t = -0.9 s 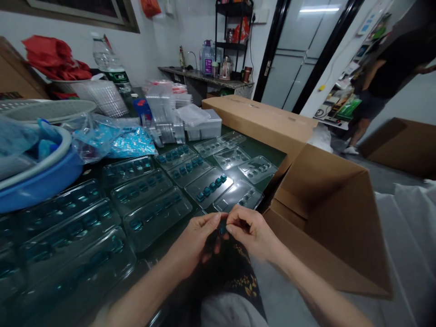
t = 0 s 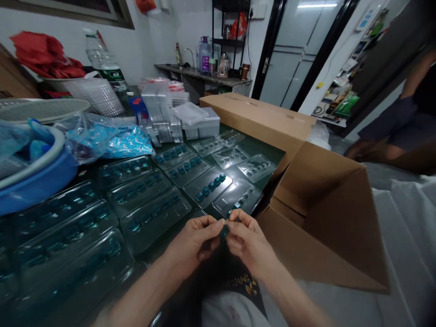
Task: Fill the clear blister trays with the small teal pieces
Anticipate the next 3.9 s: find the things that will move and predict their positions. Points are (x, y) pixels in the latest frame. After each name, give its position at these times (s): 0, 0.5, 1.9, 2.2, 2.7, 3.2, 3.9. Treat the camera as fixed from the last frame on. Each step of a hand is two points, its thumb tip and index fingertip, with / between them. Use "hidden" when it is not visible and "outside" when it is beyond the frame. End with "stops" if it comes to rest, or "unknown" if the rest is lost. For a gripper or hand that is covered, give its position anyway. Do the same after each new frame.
handful of small teal pieces: (208, 243) (215, 242) (221, 228) (225, 232) (222, 238) stops
small teal piece: (225, 230) (228, 227) (220, 219) (225, 225) (231, 216) (231, 216) (235, 223)
left hand: (224, 222)/(220, 233) (228, 218)/(227, 231) (217, 203)/(227, 206) (225, 208)/(237, 214) (236, 222)/(236, 219) (229, 224)/(241, 222) (234, 225)/(237, 225)
right hand: (230, 224)/(234, 223) (232, 234)/(229, 229) (230, 220)/(221, 218) (233, 222)/(226, 225) (236, 216)/(233, 218) (236, 221)/(233, 223) (242, 230)/(236, 218)

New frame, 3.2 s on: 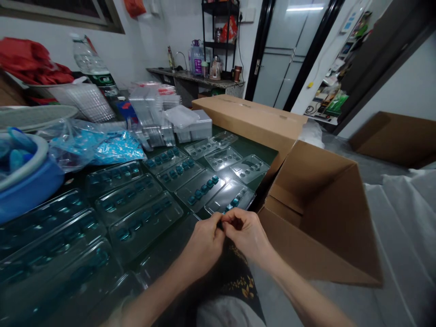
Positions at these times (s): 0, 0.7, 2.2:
handful of small teal pieces: (212, 242) (211, 241) (204, 225)
left hand: (220, 227)/(232, 225) (225, 228)/(228, 228) (214, 212)/(215, 209)
right hand: (227, 224)/(224, 227) (232, 233)/(225, 221) (238, 194)/(238, 192)

